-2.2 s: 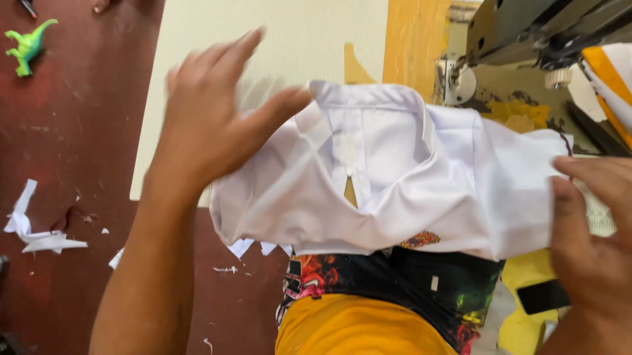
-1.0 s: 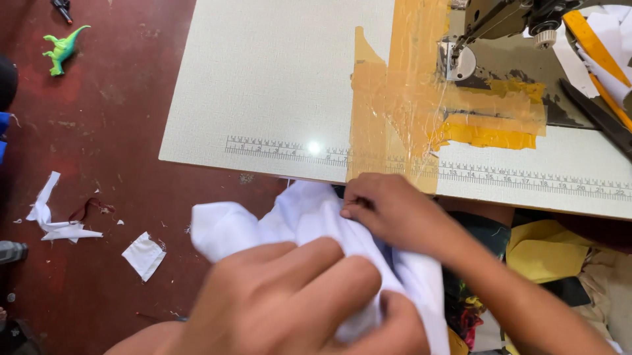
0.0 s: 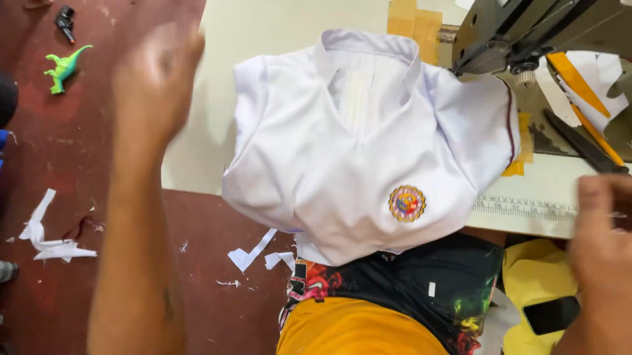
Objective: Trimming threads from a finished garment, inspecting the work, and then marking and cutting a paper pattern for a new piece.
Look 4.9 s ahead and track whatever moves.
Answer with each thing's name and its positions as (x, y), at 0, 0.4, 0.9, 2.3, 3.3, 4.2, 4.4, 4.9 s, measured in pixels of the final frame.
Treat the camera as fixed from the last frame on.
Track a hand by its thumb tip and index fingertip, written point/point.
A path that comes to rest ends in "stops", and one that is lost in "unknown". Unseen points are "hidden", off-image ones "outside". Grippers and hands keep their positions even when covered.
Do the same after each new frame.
white collared shirt with badge: (360, 163) (345, 149) (342, 155) (342, 137) (344, 161) (342, 141) (343, 149) (337, 158)
left hand: (206, 33)/(189, 69) (202, 74)/(172, 79) (321, 206)/(295, 104) (336, 190)/(343, 130) (332, 151)/(324, 145) (333, 200)/(342, 145) (320, 210)/(343, 175) (309, 222)/(333, 189)

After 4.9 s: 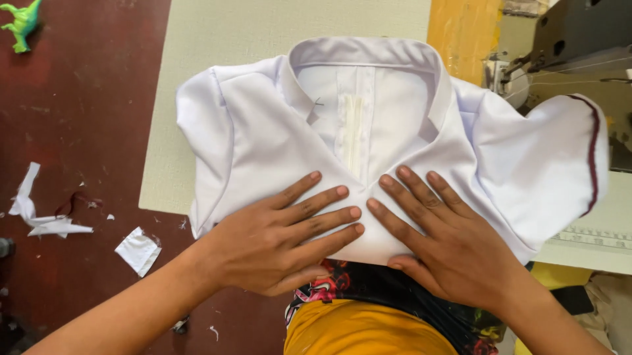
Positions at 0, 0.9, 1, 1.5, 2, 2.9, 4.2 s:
white collared shirt with badge: (367, 182) (365, 181) (365, 179) (373, 182) (376, 183) (398, 172) (413, 232)
left hand: (332, 271)/(363, 230) (191, 134)/(171, 83) (248, 124)/(244, 74) (322, 169)/(298, 68) (364, 239)/(370, 170) (358, 204)/(346, 192) (418, 318)/(411, 281)
right hand: (386, 259)/(369, 202) (375, 272)/(351, 224) (374, 271)/(349, 223) (375, 276)/(349, 225) (397, 284)/(373, 231) (398, 288)/(373, 234) (461, 340)/(436, 308)

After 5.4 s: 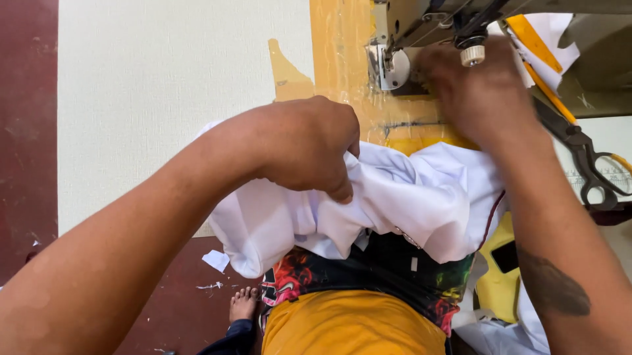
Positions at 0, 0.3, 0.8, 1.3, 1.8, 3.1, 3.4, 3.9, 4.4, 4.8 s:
white collared shirt with badge: (370, 202) (368, 227) (385, 182) (386, 172) (378, 179) (382, 175) (378, 169) (385, 150) (407, 140) (408, 146)
left hand: (346, 204)/(350, 158) (355, 242)/(358, 206) (383, 140)/(363, 108) (382, 130)/(368, 105) (378, 125)/(375, 100) (377, 115)/(321, 124) (344, 69)/(330, 73) (347, 39)/(359, 14) (382, 105)/(388, 88) (380, 111)/(390, 90)
right hand: (425, 88)/(431, 91) (421, 284)/(386, 213) (434, 123)/(441, 102) (396, 81)/(403, 70) (396, 81)/(399, 76) (421, 150)/(393, 126) (425, 146)/(392, 125) (462, 101)/(405, 84) (488, 112)/(516, 93) (510, 85)/(535, 70)

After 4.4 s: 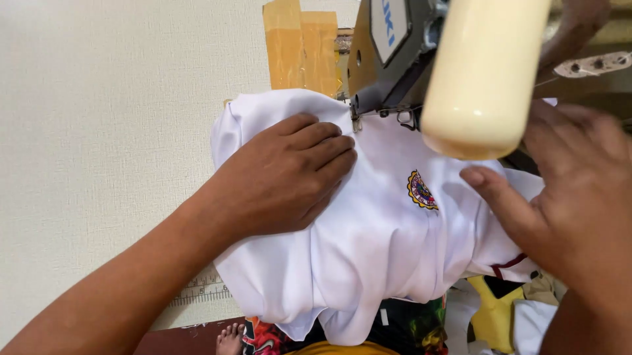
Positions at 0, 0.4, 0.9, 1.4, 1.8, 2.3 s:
white collared shirt with badge: (375, 212) (379, 210) (369, 214) (363, 214) (355, 212) (370, 210)
left hand: (345, 175)/(352, 153) (345, 180)/(354, 155) (347, 185)/(360, 160) (317, 111)/(303, 96) (303, 93)/(297, 80) (342, 183)/(354, 159)
right hand: (462, 175)/(491, 151) (484, 137)/(509, 124) (397, 190)/(366, 159) (390, 188)/(365, 164) (388, 198)/(361, 164) (395, 197)/(367, 160)

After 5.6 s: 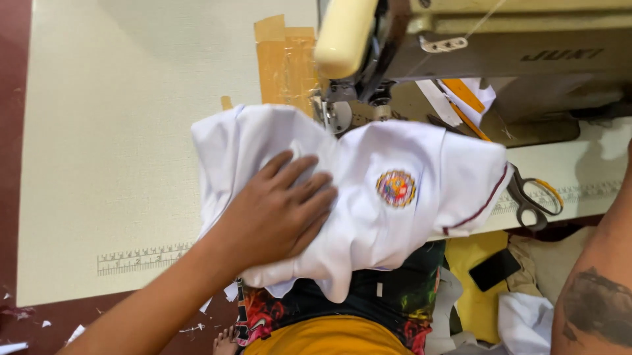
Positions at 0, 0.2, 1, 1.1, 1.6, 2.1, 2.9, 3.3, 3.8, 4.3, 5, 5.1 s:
white collared shirt with badge: (351, 192) (335, 233) (326, 241) (326, 241) (321, 247) (324, 244) (303, 243) (274, 274) (273, 286) (275, 285) (277, 292) (277, 292)
large black tailor's scissors: (521, 192) (521, 192) (427, 239) (438, 240) (422, 226) (425, 227) (386, 345) (391, 328) (381, 328) (374, 334) (360, 307) (360, 307)
left hand: (330, 211)/(331, 193) (314, 274)/(318, 251) (336, 196)/(324, 202) (335, 197)/(323, 203) (336, 198)/(325, 203) (337, 200)/(326, 205) (328, 251)/(297, 280) (292, 301)/(307, 296) (297, 321)/(310, 306) (287, 327)/(290, 303) outside outside

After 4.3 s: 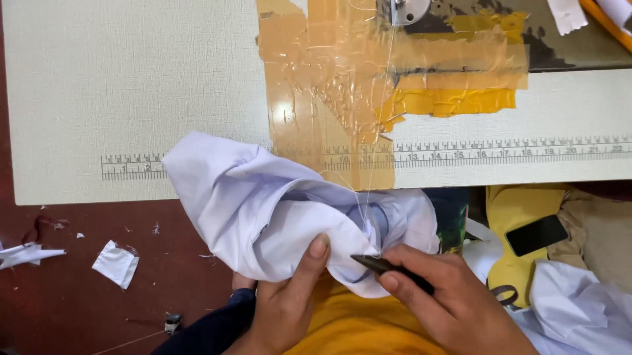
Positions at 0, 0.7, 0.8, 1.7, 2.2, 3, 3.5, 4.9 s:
white collared shirt with badge: (301, 217) (302, 226) (302, 226) (334, 221) (333, 225) (337, 231) (348, 237) (348, 237)
large black tailor's scissors: (425, 281) (407, 256) (404, 256) (451, 285) (472, 293) (484, 287) (599, 126) outside
left hand: (315, 262)/(323, 235) (320, 336)/(274, 327) outside/(354, 342) (356, 251)/(356, 250) (363, 260)/(363, 259) (345, 265)/(349, 268) (271, 243)/(273, 214) (166, 95)/(140, 78)
right hand: (383, 279)/(374, 279) (368, 250)/(377, 259) (369, 252)/(378, 260) (418, 270)/(407, 249) (397, 279)/(395, 263) (424, 276)/(410, 266) (483, 75)/(472, 57) outside

